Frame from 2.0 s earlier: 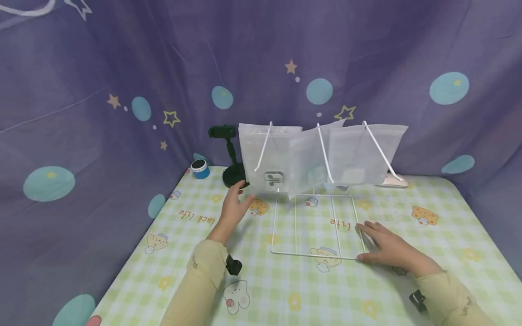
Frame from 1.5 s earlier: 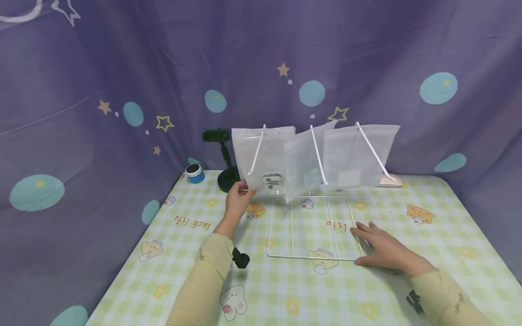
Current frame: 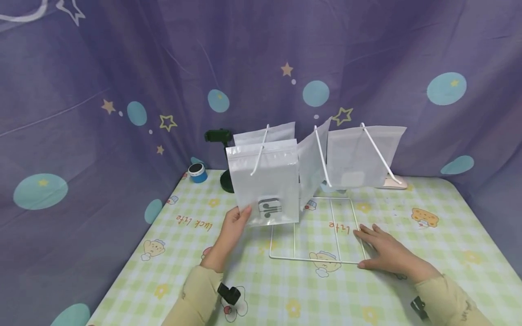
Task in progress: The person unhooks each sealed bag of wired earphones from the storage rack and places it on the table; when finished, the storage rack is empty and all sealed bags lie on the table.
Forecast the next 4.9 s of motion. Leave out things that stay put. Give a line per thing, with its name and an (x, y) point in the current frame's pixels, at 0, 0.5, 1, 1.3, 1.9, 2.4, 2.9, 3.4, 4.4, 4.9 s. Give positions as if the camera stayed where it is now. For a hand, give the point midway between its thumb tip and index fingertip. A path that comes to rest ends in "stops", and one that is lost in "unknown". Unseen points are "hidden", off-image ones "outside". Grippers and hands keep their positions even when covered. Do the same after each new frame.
sealed bag with black earphones: (266, 184) (261, 199) (253, 212) (248, 213) (248, 212) (228, 206) (203, 214) (224, 232) (248, 227) (253, 232)
left hand: (246, 206) (240, 223) (230, 237) (221, 239) (219, 238) (208, 235) (182, 233) (199, 242) (218, 234) (224, 211)

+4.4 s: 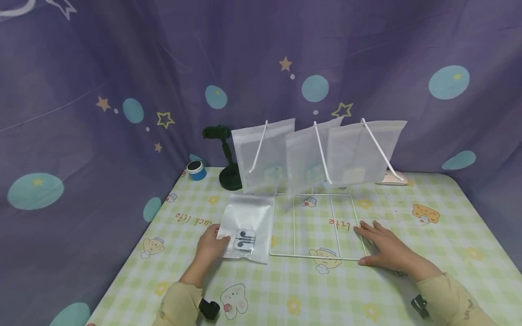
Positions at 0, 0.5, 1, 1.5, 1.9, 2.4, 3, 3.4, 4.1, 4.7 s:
sealed bag with teal earphones: (262, 157) (262, 157) (262, 157) (262, 159) (263, 158) (265, 164) (263, 176) (261, 186) (254, 202) (237, 205)
left hand: (218, 232) (223, 209) (237, 182) (247, 181) (248, 185) (246, 188) (242, 198) (239, 209) (231, 228) (214, 233)

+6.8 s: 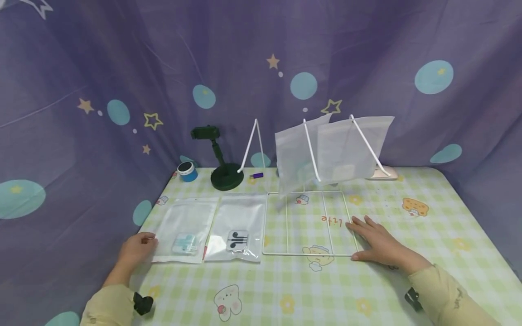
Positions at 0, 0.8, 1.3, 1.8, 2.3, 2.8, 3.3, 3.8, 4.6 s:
left hand: (149, 237) (232, 230) (264, 240) stops
right hand: (342, 240) (343, 240) (342, 241) (342, 240) (342, 241) (345, 225) (369, 172) (363, 166) (363, 181)

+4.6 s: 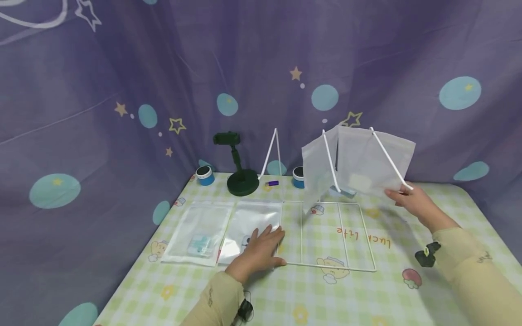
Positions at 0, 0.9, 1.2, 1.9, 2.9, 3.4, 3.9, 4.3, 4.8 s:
sealed bag with white earphones: (373, 163) (381, 177) (386, 189) (401, 213) (422, 232) (443, 216) (468, 197) (417, 238) (414, 239)
right hand: (381, 194) (393, 206) (401, 217) (418, 239) (451, 254) unknown

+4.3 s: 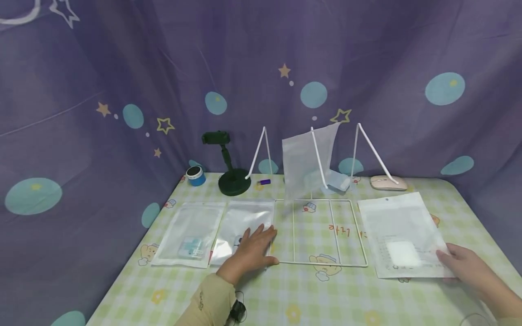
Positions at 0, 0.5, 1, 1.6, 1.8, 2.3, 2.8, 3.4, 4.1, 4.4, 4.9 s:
sealed bag with white earphones: (404, 236) (404, 231) (405, 226) stops
sealed bag with teal earphones: (308, 163) (308, 163) (308, 163) (308, 163) (308, 163) (308, 163) (308, 163) (307, 162) (314, 170) (316, 180) (321, 194)

